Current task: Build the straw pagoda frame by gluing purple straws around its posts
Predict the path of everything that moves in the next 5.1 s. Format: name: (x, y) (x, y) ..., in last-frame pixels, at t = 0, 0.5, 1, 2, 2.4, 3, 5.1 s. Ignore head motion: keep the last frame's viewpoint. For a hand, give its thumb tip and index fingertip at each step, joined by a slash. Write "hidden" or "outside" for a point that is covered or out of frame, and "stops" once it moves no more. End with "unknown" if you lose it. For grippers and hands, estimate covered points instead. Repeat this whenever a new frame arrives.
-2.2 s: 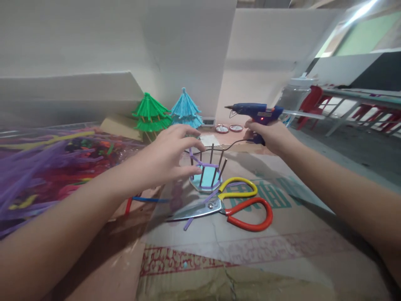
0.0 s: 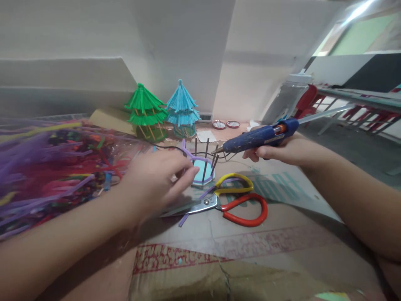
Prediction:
blue hot glue gun: (258, 138) (265, 138) (271, 139) (240, 146) (240, 146) (239, 147) hidden
left hand: (195, 167)/(190, 172) (199, 186)/(201, 176) (195, 172)/(192, 174) (195, 176)/(197, 170) (195, 176)/(198, 169) (195, 176)/(198, 170) (196, 176)/(195, 181)

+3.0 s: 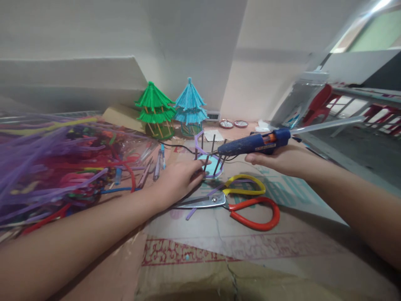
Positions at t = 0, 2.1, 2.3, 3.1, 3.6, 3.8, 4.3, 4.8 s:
blue hot glue gun: (256, 143) hidden (230, 127) stops
left hand: (202, 174)/(204, 168) (203, 175)/(201, 180) (195, 162)/(191, 172) (203, 156)/(207, 150) (201, 154)/(203, 154) (201, 153)/(204, 155) (201, 155)/(205, 156) (203, 158)/(210, 157)

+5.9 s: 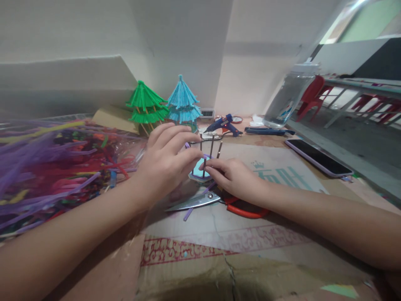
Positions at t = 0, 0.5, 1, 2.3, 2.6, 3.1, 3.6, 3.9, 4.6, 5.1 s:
left hand: (196, 156)/(201, 157) (185, 145)/(188, 127) (193, 158)/(193, 147) (198, 165)/(197, 155) (198, 166)/(198, 159) (200, 166)/(200, 159) (196, 161)/(196, 163) (193, 157)/(194, 156) (195, 157)/(194, 153) (192, 156)/(192, 153)
right hand: (205, 169)/(203, 175) (212, 167)/(207, 166) (233, 163)/(238, 162) (225, 160)/(219, 159) (218, 159)/(214, 164) (215, 159)/(212, 164) (224, 158)/(228, 168) (223, 159)/(223, 153) (221, 157)/(219, 159) (223, 158)/(222, 159)

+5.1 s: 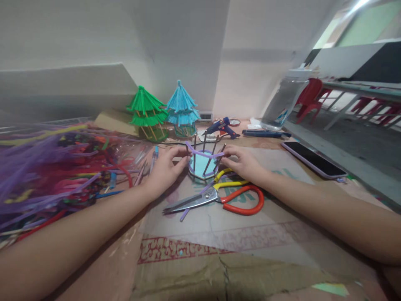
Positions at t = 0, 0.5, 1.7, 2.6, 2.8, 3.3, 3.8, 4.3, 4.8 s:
left hand: (189, 158)/(190, 155) (192, 159)/(192, 158) (194, 162)/(194, 163) (199, 166)/(196, 147) (200, 166)/(198, 148) (198, 166)/(196, 158) (195, 159)/(190, 151) (200, 153)/(200, 161) (201, 152)/(200, 161)
right hand: (220, 160)/(219, 161) (219, 155)/(218, 156) (219, 155)/(218, 155) (219, 158)/(213, 156) (218, 156)/(213, 164) (212, 157)/(210, 165) stops

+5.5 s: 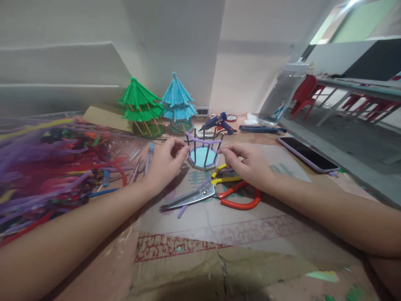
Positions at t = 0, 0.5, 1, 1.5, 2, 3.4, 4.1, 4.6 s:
left hand: (187, 148)/(186, 149) (195, 157)/(194, 160) (197, 156)/(199, 157) (197, 157)/(198, 157) (196, 156)/(197, 156) (195, 157)/(199, 156) (194, 156)/(194, 156) (190, 152)/(190, 152)
right hand: (222, 150)/(219, 157) (216, 153)/(213, 155) (217, 147)/(218, 154) (217, 146)/(218, 153) (216, 147)/(216, 152) (216, 146)/(219, 154) (220, 142)/(219, 148) (219, 145)/(218, 153)

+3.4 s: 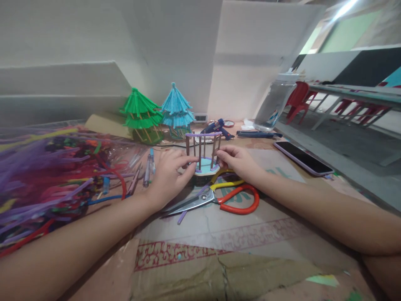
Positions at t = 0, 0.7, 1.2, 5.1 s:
left hand: (194, 162)/(198, 162) (193, 162)/(193, 162) (189, 158)/(189, 158) (161, 135)/(163, 134)
right hand: (214, 152)/(218, 160) (218, 148)/(218, 153) (217, 151)/(217, 158) (213, 159)/(210, 163)

